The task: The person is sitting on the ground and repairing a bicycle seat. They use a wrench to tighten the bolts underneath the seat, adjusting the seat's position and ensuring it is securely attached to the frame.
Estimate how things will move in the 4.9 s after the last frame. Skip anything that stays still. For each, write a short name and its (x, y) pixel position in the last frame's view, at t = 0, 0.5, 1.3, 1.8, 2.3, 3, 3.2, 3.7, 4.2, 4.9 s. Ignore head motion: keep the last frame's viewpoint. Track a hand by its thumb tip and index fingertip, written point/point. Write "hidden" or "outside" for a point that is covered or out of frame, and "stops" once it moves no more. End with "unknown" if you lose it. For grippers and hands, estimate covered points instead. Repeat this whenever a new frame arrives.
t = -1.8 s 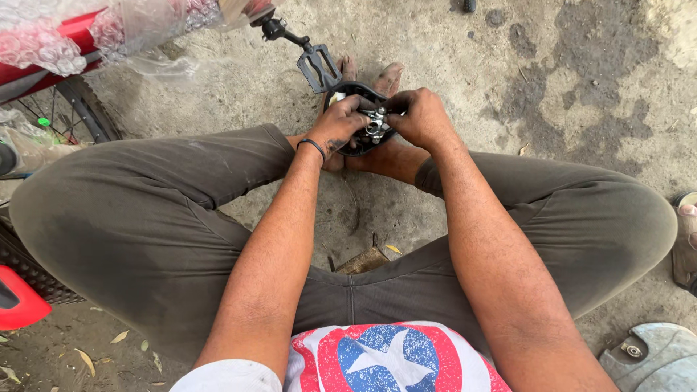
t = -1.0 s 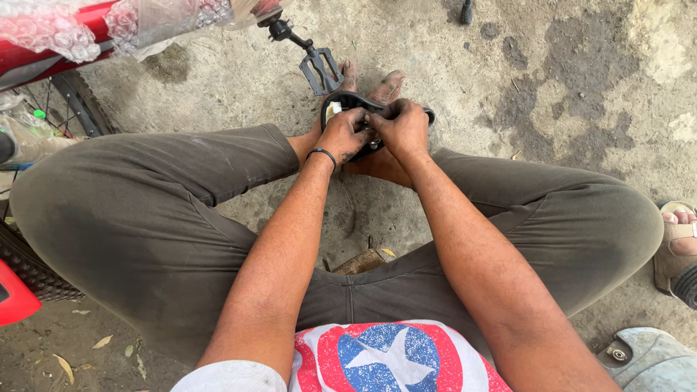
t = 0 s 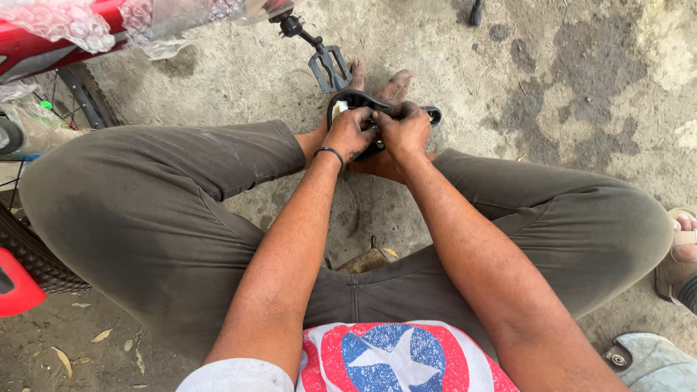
black bicycle seat: (372, 118) (379, 124) (380, 122) (378, 123) (440, 56) outside outside outside outside outside
left hand: (376, 131)/(376, 117) (390, 134)/(378, 120) (387, 132)/(379, 119) (387, 124)/(379, 120) (441, 57)/(437, 47) (483, 9)/outside (517, 27)/(489, 7) (516, 23)/(498, 4) (556, 77)/(562, 8) (542, 69)/(557, 1)
right hand: (376, 114)/(388, 116) (484, 50)/(487, 49) (478, 192)/(482, 189) (466, 200)/(468, 195) (475, 201)/(475, 194) (502, 233)/(511, 227) (509, 228)/(516, 223) (582, 203)/(589, 199) outside outside

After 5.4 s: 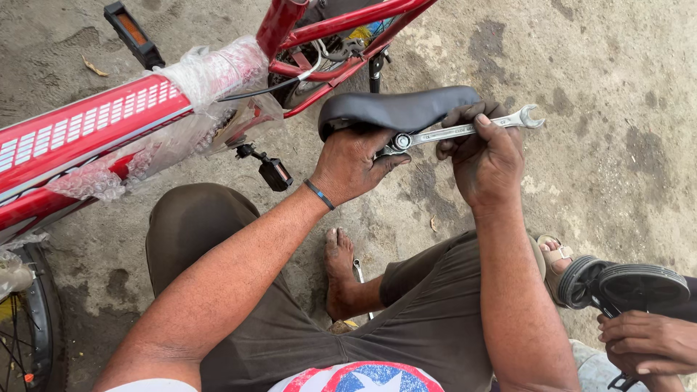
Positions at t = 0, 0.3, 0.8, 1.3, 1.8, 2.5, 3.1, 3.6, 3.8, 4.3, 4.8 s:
black bicycle seat: (394, 111) (389, 99) (387, 100) (399, 116) (396, 114) (377, 108) (395, 117) (392, 97) (407, 121) (383, 98) (393, 108)
silver combination wrench: (468, 130) (440, 183) (477, 166) (479, 146) (473, 153) (483, 167) (475, 156) (486, 163) (494, 158) (418, 192) (468, 172)
left hand: (406, 163)/(402, 126) (402, 147)/(392, 110) (402, 154)/(393, 118) (406, 173)/(400, 133) (410, 174)/(404, 129) (396, 164)/(390, 124) (407, 175)/(404, 136) (402, 161)/(399, 114) (408, 183)/(407, 140) (393, 151)/(393, 107) (398, 172)/(393, 131)
right hand: (481, 118)/(473, 113) (396, 174)/(404, 162) (486, 144)/(456, 168) (482, 112)/(462, 154) (480, 122)/(460, 157) (473, 146)/(446, 162) (476, 131)/(452, 150) (505, 138)/(461, 169) (508, 125)/(481, 166) (392, 190)/(402, 180) (513, 148)/(467, 187)

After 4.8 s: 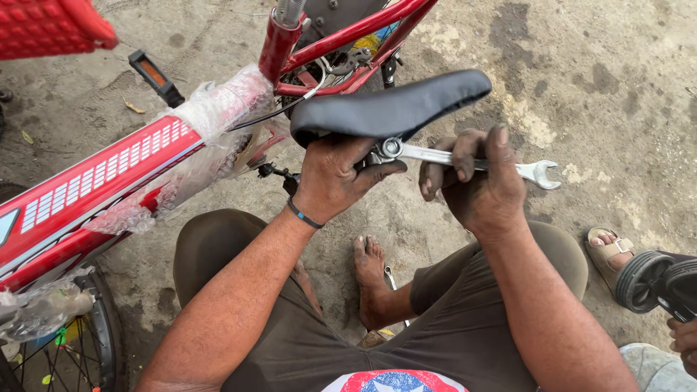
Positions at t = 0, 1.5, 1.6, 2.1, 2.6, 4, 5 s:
black bicycle seat: (388, 110) (387, 108) (393, 109) (382, 112) (376, 115) (368, 92) (391, 120)
silver combination wrench: (470, 162) (493, 152) (491, 148) (494, 142) (481, 151) (390, 193) (466, 179)
left hand: (402, 172)/(391, 133) (348, 111)/(372, 120) (349, 112)/(371, 122) (346, 113)/(362, 122) (362, 126)/(377, 116) (385, 147)/(381, 120) (380, 165)/(378, 154)
right hand: (512, 132)/(473, 178) (496, 139)/(474, 153) (481, 139)/(471, 143) (480, 140)/(462, 134) (455, 132)/(451, 141) (378, 204)/(387, 192) (437, 153)/(436, 172)

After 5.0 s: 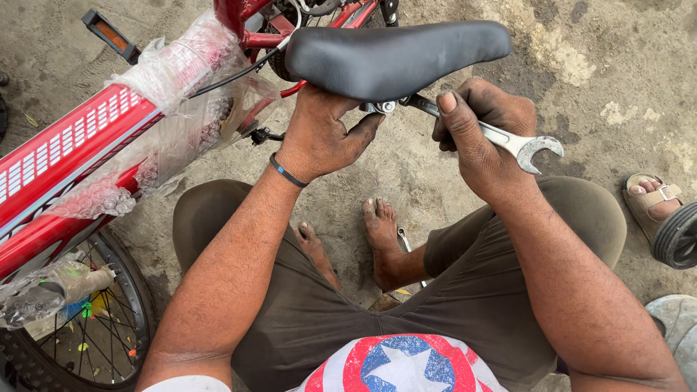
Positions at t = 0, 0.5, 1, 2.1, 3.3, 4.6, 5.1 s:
black bicycle seat: (390, 61) (388, 62) (390, 58) (383, 49) (381, 57) (396, 46) (388, 53)
silver combination wrench: (481, 130) (479, 131) (481, 131) (519, 112) (505, 80) (528, 69) (528, 71)
left hand: (380, 118)/(376, 105) (381, 121)/(378, 107) (381, 119)/(380, 99) (332, 57)/(359, 56) (363, 78)/(370, 60) (395, 101)/(385, 66) (404, 112)/(395, 71)
right hand: (445, 99)/(445, 123) (441, 100)/(441, 123) (444, 102)/(444, 122) (512, 80)/(479, 110) (470, 76)/(463, 84) (526, 56)/(493, 81) (523, 58)/(490, 77)

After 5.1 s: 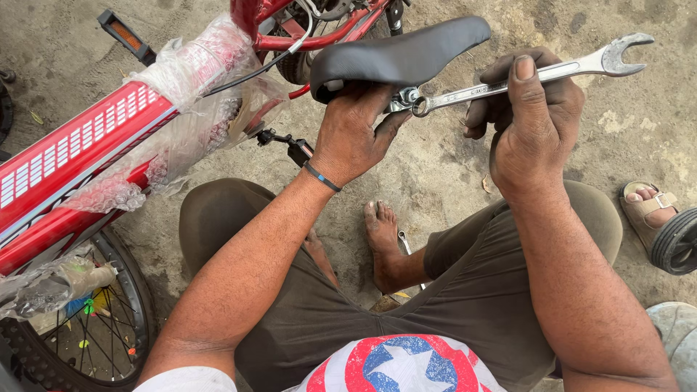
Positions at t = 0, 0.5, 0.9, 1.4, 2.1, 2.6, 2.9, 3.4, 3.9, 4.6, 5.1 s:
black bicycle seat: (394, 60) (375, 55) (363, 50) (385, 51) (405, 84) (373, 45) (359, 43) (379, 44) (351, 39) (362, 49) (387, 70)
silver combination wrench: (530, 78) (493, 104) (462, 110) (529, 82) (505, 79) (465, 111) (448, 120) (535, 82) (480, 101) (459, 105) (504, 102)
left hand: (408, 117)/(400, 78) (402, 106)/(389, 68) (401, 90)/(382, 55) (409, 102)/(400, 59) (400, 134)/(409, 94) (406, 92)/(394, 55) (398, 86)/(380, 48) (406, 96)/(398, 54) (395, 82)/(377, 40) (401, 85)/(384, 47) (418, 115)/(412, 80)
right hand: (527, 65)/(494, 84) (498, 83)/(472, 99) (476, 92)/(451, 111) (579, 38)/(540, 105) (535, 6)/(499, 72) (474, 90)/(456, 102) (451, 100)/(436, 102) (583, 37)/(533, 99) (491, 74)/(468, 91) (485, 66)/(444, 96) (504, 45)/(496, 75)

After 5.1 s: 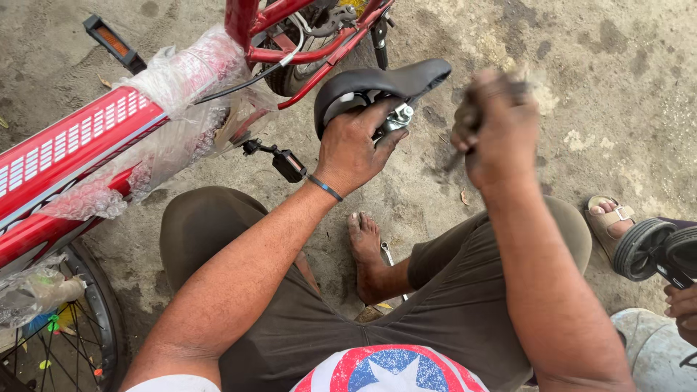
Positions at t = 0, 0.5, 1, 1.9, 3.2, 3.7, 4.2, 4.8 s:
black bicycle seat: (377, 90) (374, 85) (377, 93) (379, 101) (390, 97) stops
silver combination wrench: (485, 125) (439, 132) (439, 131) (441, 135) (454, 125) (460, 128) (463, 127) (469, 131)
left hand: (405, 133)/(400, 101) (404, 127)/(397, 90) (406, 134)/(400, 97) (411, 132)/(399, 99) (416, 150)/(406, 99) stops
right hand: (485, 74)/(478, 101) (407, 112)/(412, 97) (405, 108)/(418, 102) (406, 107)/(411, 103) (417, 107)/(432, 103) (424, 108)/(434, 104) stops

